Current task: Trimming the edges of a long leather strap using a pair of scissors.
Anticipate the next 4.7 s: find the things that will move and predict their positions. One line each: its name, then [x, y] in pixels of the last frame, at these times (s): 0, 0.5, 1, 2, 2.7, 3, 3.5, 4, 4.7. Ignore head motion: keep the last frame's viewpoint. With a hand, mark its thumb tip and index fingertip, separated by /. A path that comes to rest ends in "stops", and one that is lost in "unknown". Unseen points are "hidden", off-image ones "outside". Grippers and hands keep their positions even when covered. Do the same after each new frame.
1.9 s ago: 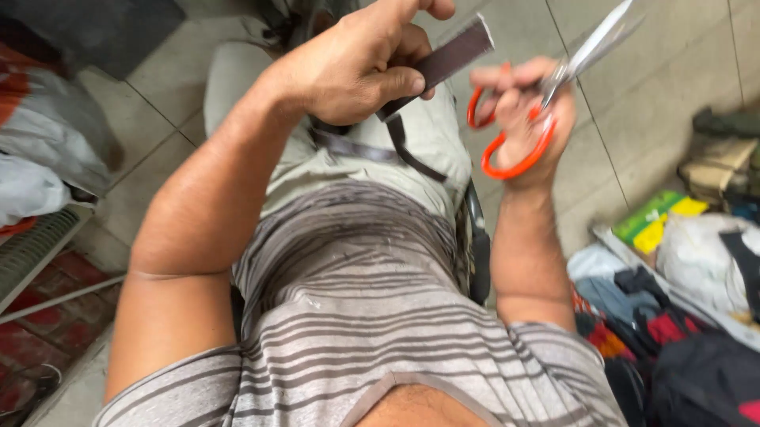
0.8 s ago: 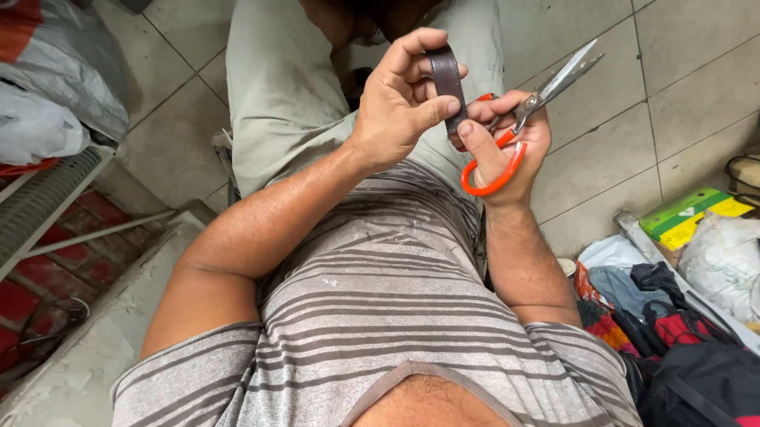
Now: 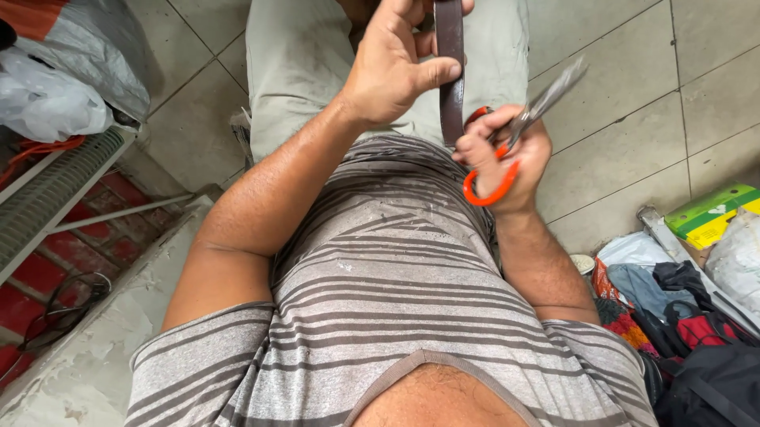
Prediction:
orange-handled scissors: [520, 123] [479, 142] [482, 143] [479, 131] [514, 136] [484, 156] [513, 134] [523, 100] [470, 142]
long brown leather strap: [450, 53] [467, 46] [469, 50] [463, 48] [454, 78] [437, 78] [436, 52] [449, 55] [457, 58]
left hand: [464, 69]/outside [464, 70]/outside [459, 80]/outside [456, 83]/outside [438, 57]/[415, 8] [415, 71]/[421, 9] [444, 77]/[436, 11] [458, 73]/[447, 23] [465, 86]/[463, 10]
right hand: [463, 136]/[488, 125] [440, 156]/[459, 144] [454, 145]/[460, 145] [438, 130]/[463, 132] [498, 132]/[513, 113] [475, 119]/[477, 141] [463, 114]/[497, 113] [483, 107]/[494, 101] [432, 144]/[452, 143]

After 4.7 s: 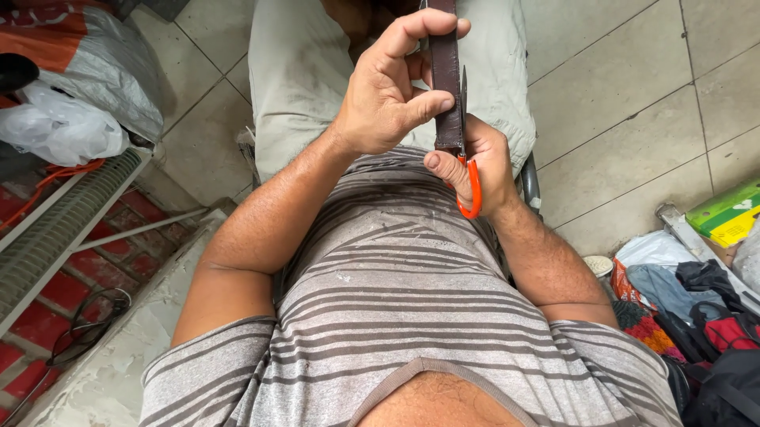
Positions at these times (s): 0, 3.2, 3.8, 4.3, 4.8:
orange-handled scissors: [465, 152] [619, 166] [687, 169] [683, 162] [596, 168]
long brown leather strap: [445, 71] [463, 79] [471, 132] [462, 134] [454, 96]
left hand: [455, 98]/[448, 25] [334, 24]/[331, 13] [332, 128]/[332, 138] [309, 125]/[325, 149] [385, 47]/[358, 67]
right hand: [427, 156]/[448, 153] [624, 156]/[629, 157] [691, 155]/[692, 156] [687, 148]/[687, 147] [588, 173]/[595, 166]

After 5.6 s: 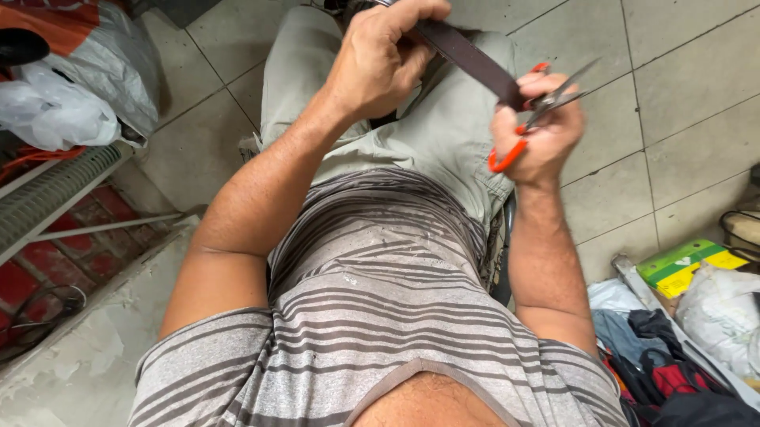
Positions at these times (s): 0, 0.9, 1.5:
orange-handled scissors: [540, 109] [560, 43] [542, 53]
long brown leather strap: [463, 53] [466, 61] [442, 68]
left hand: [425, 53]/[441, 22] [417, 55]/[407, 70] [381, 41]/[386, 51]
right hand: [509, 105]/[524, 92] [517, 73]/[532, 55] [503, 93]/[516, 67]

